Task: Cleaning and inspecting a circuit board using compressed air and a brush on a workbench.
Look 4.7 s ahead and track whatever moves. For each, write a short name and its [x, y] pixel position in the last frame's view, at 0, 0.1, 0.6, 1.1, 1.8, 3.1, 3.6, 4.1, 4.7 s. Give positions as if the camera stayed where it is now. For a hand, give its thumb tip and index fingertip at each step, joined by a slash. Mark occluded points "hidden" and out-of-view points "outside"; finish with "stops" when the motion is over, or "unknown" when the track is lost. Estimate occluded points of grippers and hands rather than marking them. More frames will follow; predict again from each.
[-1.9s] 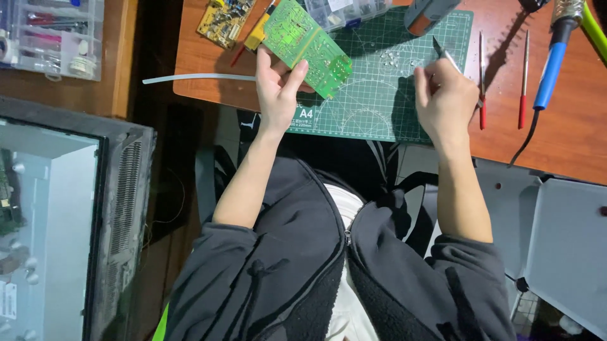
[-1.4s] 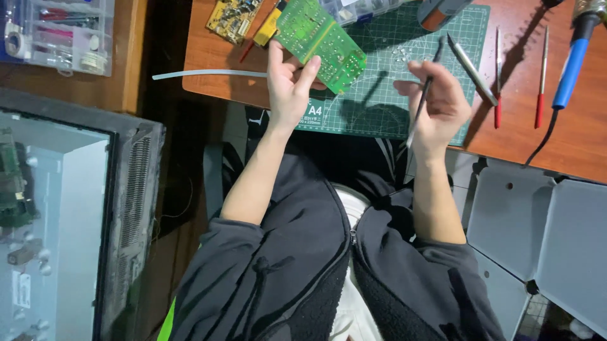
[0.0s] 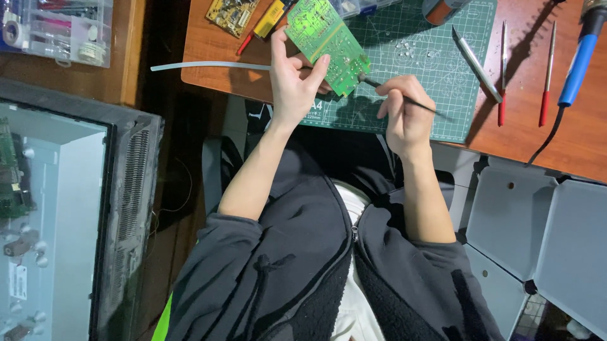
thin black brush: [405, 98] [411, 99] [401, 102] [413, 99] [416, 97] [407, 103] [407, 107] [391, 101] [402, 105]
right hand: [394, 92]/[378, 93] [398, 92]/[382, 96] [393, 95]/[378, 94] [403, 92]/[382, 100] [406, 91]/[389, 97] [395, 92]/[383, 97] [393, 95]/[381, 98] [384, 95]/[370, 96] [389, 93]/[376, 104]

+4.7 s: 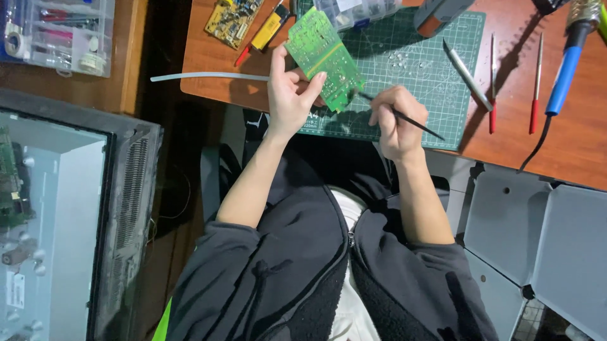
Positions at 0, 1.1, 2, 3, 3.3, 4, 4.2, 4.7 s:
right hand: [383, 102]/[371, 113] [384, 113]/[369, 113] [387, 93]/[370, 112] [388, 91]/[372, 114] [386, 94]/[374, 117] [389, 90]/[375, 108] [378, 92]/[378, 96] [374, 97]/[381, 112]

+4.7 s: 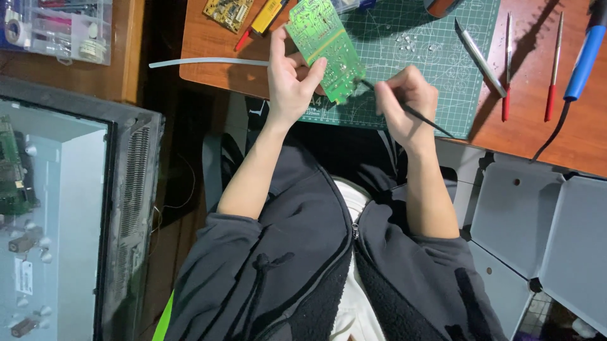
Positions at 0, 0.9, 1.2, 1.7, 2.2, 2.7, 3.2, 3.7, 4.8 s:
thin black brush: [404, 107] [416, 102] [408, 95] [412, 93] [410, 91] [416, 91] [404, 90] [419, 86] [405, 95]
right hand: [380, 82]/[386, 98] [388, 83]/[386, 101] [387, 81]/[380, 86] [392, 86]/[377, 97] [398, 79]/[387, 85] [409, 79]/[392, 86] [409, 79]/[388, 89] [410, 75]/[388, 89] [394, 82]/[377, 89]

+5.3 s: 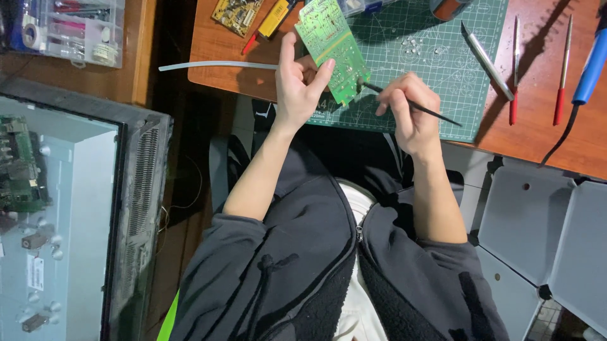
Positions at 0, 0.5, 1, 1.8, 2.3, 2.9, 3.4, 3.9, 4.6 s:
thin black brush: [409, 102] [418, 105] [419, 97] [428, 68] [427, 91] [421, 94] [421, 93] [419, 95] [418, 101]
right hand: [396, 87]/[379, 102] [403, 86]/[386, 115] [413, 81]/[398, 92] [423, 77]/[413, 71] [435, 69]/[426, 85] [424, 71]/[408, 91] [427, 71]/[407, 91] [423, 73]/[405, 92] [423, 80]/[404, 94]

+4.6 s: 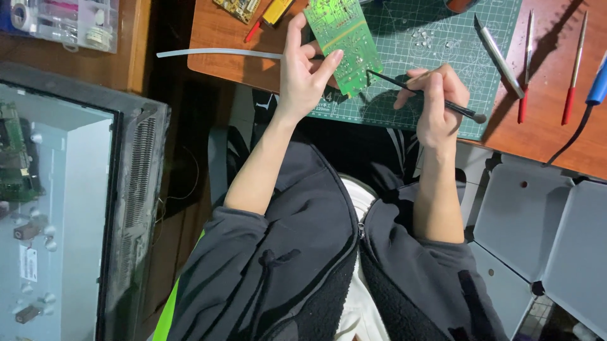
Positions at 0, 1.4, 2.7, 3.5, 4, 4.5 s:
right hand: [433, 74]/[412, 88] [439, 74]/[410, 89] [437, 81]/[411, 92] [431, 83]/[403, 95] stops

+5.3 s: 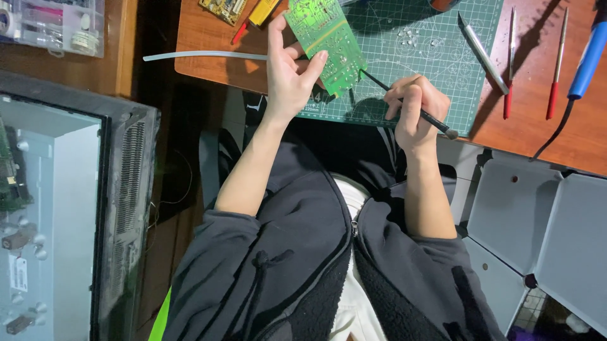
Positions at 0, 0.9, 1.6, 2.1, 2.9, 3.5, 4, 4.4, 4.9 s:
thin black brush: [409, 103] [406, 100] [407, 103] [405, 103] [407, 103] [430, 109] [423, 59] [431, 69] [421, 80]
right hand: [416, 86]/[391, 99] [411, 86]/[387, 98] [409, 90]/[385, 101] [411, 89]/[383, 101] [415, 87]/[382, 105] [448, 101]/[411, 100] [423, 75]/[415, 52] [427, 74]/[451, 71] [434, 79]/[418, 76]

